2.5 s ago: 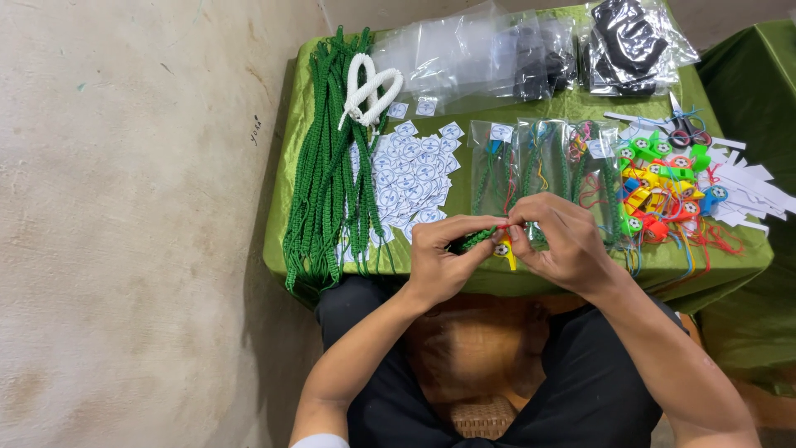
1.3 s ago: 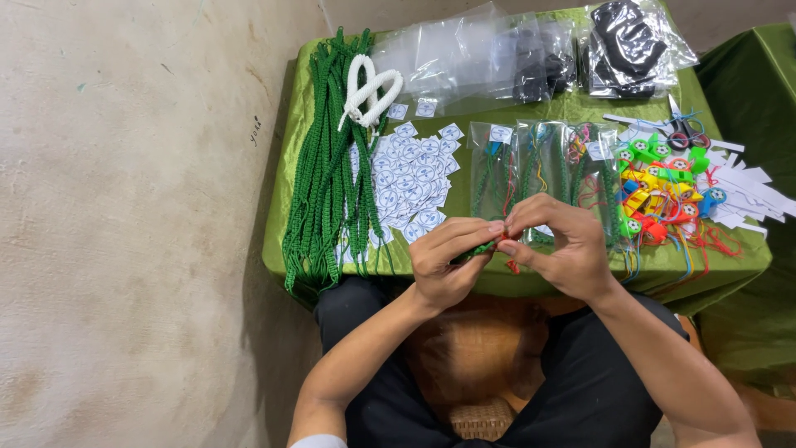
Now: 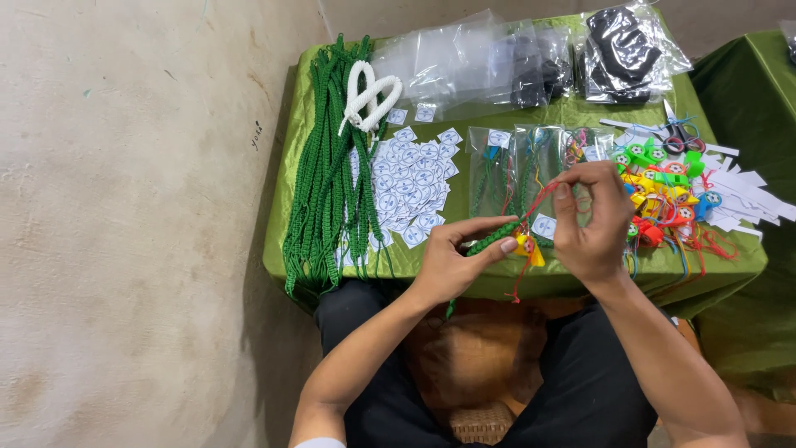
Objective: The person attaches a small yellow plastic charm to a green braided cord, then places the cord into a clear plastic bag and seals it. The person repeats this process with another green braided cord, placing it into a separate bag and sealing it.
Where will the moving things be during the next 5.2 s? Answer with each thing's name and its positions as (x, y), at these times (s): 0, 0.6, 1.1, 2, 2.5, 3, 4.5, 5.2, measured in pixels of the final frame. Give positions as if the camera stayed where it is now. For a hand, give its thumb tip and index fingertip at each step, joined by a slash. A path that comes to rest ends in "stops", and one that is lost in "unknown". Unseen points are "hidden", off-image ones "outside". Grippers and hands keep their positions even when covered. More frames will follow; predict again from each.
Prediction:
green braided cord: (485, 241) (465, 189) (393, 195) (387, 231) (390, 233) (394, 240) (617, 132) (476, 169)
yellow whistle charm with red string: (529, 248) (564, 187) (495, 270) (460, 290) (449, 310) (448, 319) (581, 252) (510, 256)
clear plastic bag: hidden hidden hidden hidden hidden hidden (462, 67) (478, 50)
left hand: (513, 243)/(514, 223) (404, 214)/(423, 168) (348, 181)/(344, 138) (323, 173)/(347, 165) (326, 185)/(350, 187) (344, 185)/(356, 192) (449, 90)/(435, 61) (444, 36)/(448, 31)
right hand: (565, 179)/(562, 182) (627, 157)/(635, 150) (491, 234)/(486, 233) (433, 287)/(422, 275) (428, 285)/(418, 301) (428, 290)/(406, 293) (612, 152)/(583, 143) (469, 187)/(479, 156)

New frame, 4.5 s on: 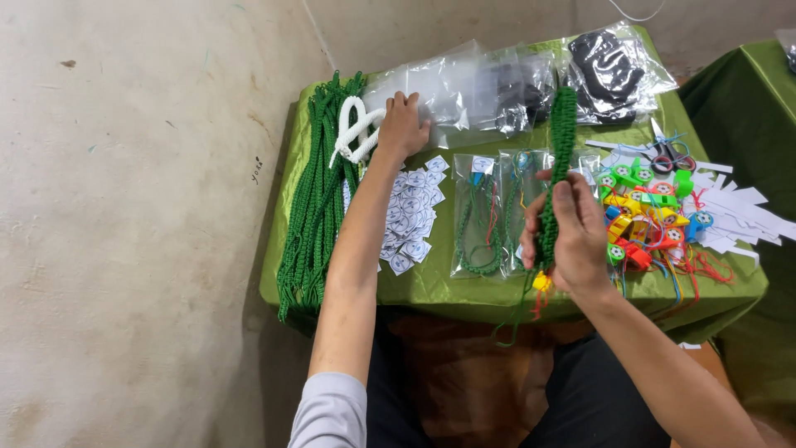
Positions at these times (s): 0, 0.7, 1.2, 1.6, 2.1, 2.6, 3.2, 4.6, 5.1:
green braided cord: (560, 168) (441, 201) (425, 215) (434, 217) stops
yellow whistle charm with red string: (542, 283) (484, 284) (458, 281) stops
clear plastic bag: (442, 100) (444, 88) (465, 153) (453, 207) (449, 281) (458, 290) (484, 253) (497, 239) (510, 229)
left hand: (430, 122)/(416, 95) (411, 78)/(415, 72) (425, 137)/(431, 122) (420, 197)/(413, 177) (455, 292)/(456, 296) (435, 268)/(436, 264) (410, 244)/(412, 230) (429, 242)/(428, 215) (422, 240)/(426, 227)
right hand: (560, 186)/(536, 176) (436, 218)/(449, 187) (418, 226)/(436, 211) (431, 291)/(430, 294) (463, 291)/(457, 286) (494, 269)/(489, 269) (578, 244)/(581, 224) (618, 194)/(621, 188) (634, 190)/(637, 184)

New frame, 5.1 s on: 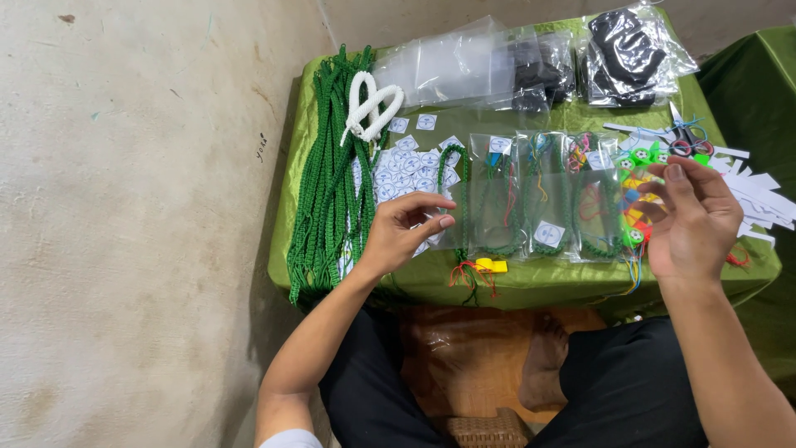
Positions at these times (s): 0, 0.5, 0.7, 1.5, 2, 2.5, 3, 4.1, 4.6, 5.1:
green braided cord: (460, 199) (460, 199) (460, 199) (460, 199) (460, 199) (460, 199) (460, 199) (460, 199) (449, 198) (493, 195)
yellow whistle charm with red string: (491, 265) (491, 265) (491, 265) (491, 265) (491, 265) (491, 265) (491, 265) (491, 265) (501, 257) (510, 249)
clear plastic bag: (541, 209) (543, 200) (536, 199) (525, 181) (536, 189) (525, 188) (526, 196) (455, 233) (409, 240) (415, 250)
left hand: (451, 221)/(453, 208) (455, 236)/(453, 189) (454, 230)/(447, 181) (478, 237)/(475, 213) (475, 246)/(474, 221) (447, 246)/(447, 219) (458, 270)/(465, 232) (443, 226)/(450, 224) (409, 212)/(416, 210) (417, 225)/(426, 213)
right hand: (669, 169)/(671, 163) (685, 168)/(700, 146) (626, 196)/(621, 191) (500, 233)/(484, 224) (523, 207)/(509, 218) (602, 171)/(588, 164) (636, 158)/(631, 151) (490, 203)/(481, 198) (444, 235)/(455, 223) (495, 201)/(491, 178)

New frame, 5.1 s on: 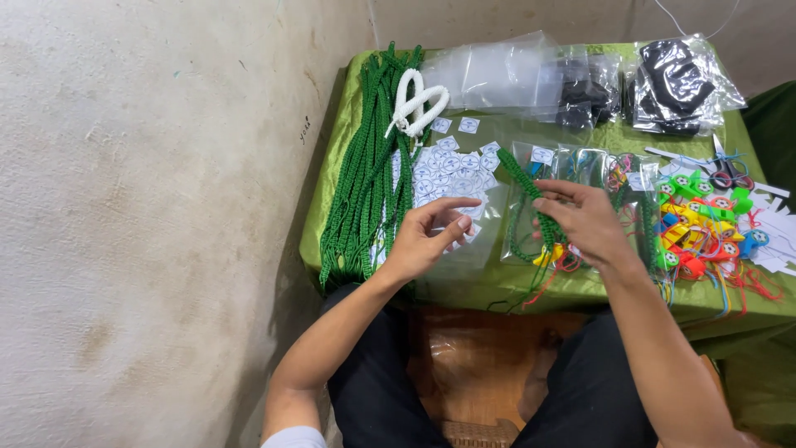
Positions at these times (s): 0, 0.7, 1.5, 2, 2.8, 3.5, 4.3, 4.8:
green braided cord: (537, 202) (618, 216) (593, 234) (586, 239) (584, 241) (549, 263) (524, 265) (512, 280)
yellow whistle charm with red string: (549, 255) (668, 286) hidden hidden hidden hidden (618, 262) (592, 245)
clear plastic bag: (463, 243) (497, 249) (500, 262) (497, 271) (491, 278) (492, 286) (492, 308) (503, 303)
left hand: (469, 218)/(477, 208) (499, 250)/(499, 251) (503, 279)/(506, 263) (503, 289)/(509, 269) (501, 280)/(507, 268) (510, 282)/(495, 286) (523, 281)/(536, 280) (529, 275)/(530, 281)
right hand: (540, 207)/(538, 184) (664, 225)/(656, 207) (659, 231)/(649, 216) (656, 230)/(638, 219) (657, 233)/(632, 222) (607, 254)/(585, 240) (576, 265)/(572, 242) (570, 251)/(555, 235)

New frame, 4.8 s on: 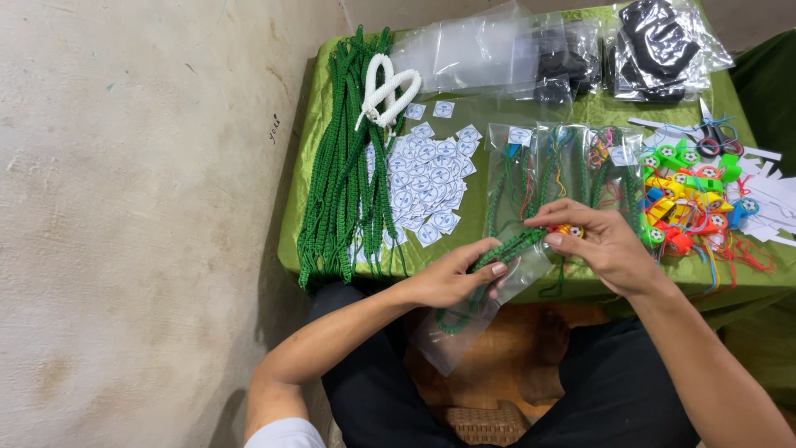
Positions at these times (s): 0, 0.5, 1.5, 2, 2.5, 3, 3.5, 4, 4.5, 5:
green braided cord: (488, 274) (483, 280) (481, 283) (476, 291) (495, 300) (488, 309) (483, 295) (490, 276) (495, 279) (490, 275)
yellow whistle charm with red string: (568, 231) (570, 220) (524, 233) (503, 254) (499, 270) (499, 252) (492, 249) (497, 250) (504, 252) (494, 240)
clear plastic bag: (479, 299) (478, 298) (477, 283) (476, 280) (494, 287) (488, 303) (485, 285) (499, 262) (504, 260) (499, 250)
left hand: (503, 268)/(506, 274) (500, 257)/(509, 263) (503, 246)/(511, 238) (502, 250)/(511, 240) (515, 302)/(519, 260) (509, 296)/(515, 280) (504, 281)/(510, 273) (518, 275)/(518, 251) (526, 276)/(526, 245) (521, 261)/(511, 245)
right hand: (546, 238)/(530, 223) (542, 225)/(557, 209) (529, 225)/(529, 205) (508, 270)/(501, 246) (526, 259)/(512, 249) (551, 249)/(533, 220) (654, 190)/(623, 183) (564, 205)/(547, 196) (517, 225)/(507, 214) (507, 192)/(485, 186)

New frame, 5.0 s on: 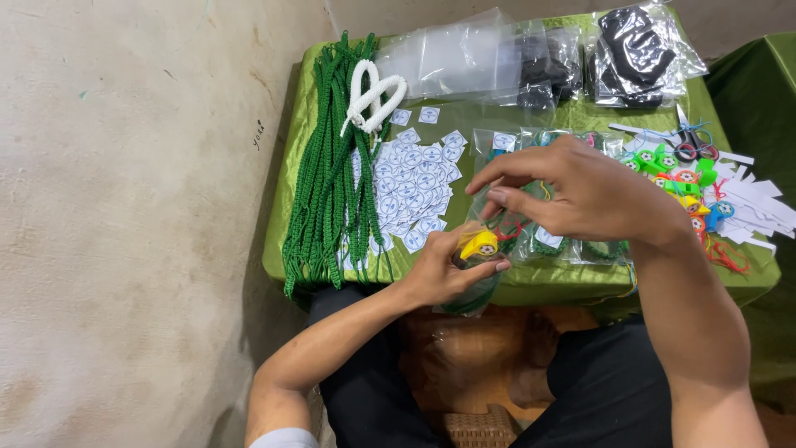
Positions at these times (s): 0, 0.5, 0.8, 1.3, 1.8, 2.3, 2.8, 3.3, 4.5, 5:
green braided cord: (476, 281) (475, 273) (476, 273) (474, 273) (470, 264) (469, 256) (470, 251) (477, 231) (479, 271) (491, 288)
yellow whistle charm with red string: (480, 245) (473, 242) (476, 242) (474, 242) (470, 239) (468, 232) (469, 230) (475, 189) (465, 237) (495, 251)
clear plastic bag: (485, 255) (481, 252) (482, 248) (479, 248) (475, 247) (475, 240) (473, 236) (481, 207) (481, 240) (505, 265)
left hand: (507, 266)/(497, 250) (498, 262)/(490, 238) (500, 263)/(497, 237) (499, 262)/(495, 234) (495, 260)/(491, 231) (492, 254)/(487, 216) (493, 255)/(487, 219) (496, 273)/(486, 206) (506, 284)/(510, 274) (523, 308)/(519, 289)
right hand: (490, 198)/(469, 193) (532, 216)/(480, 190) (532, 185)/(499, 153) (518, 189)/(493, 188) (507, 246)/(490, 224) (498, 209)/(492, 200) (497, 217)/(496, 206) (506, 188)/(501, 172) (510, 201)/(492, 188) (437, 177)/(438, 168)

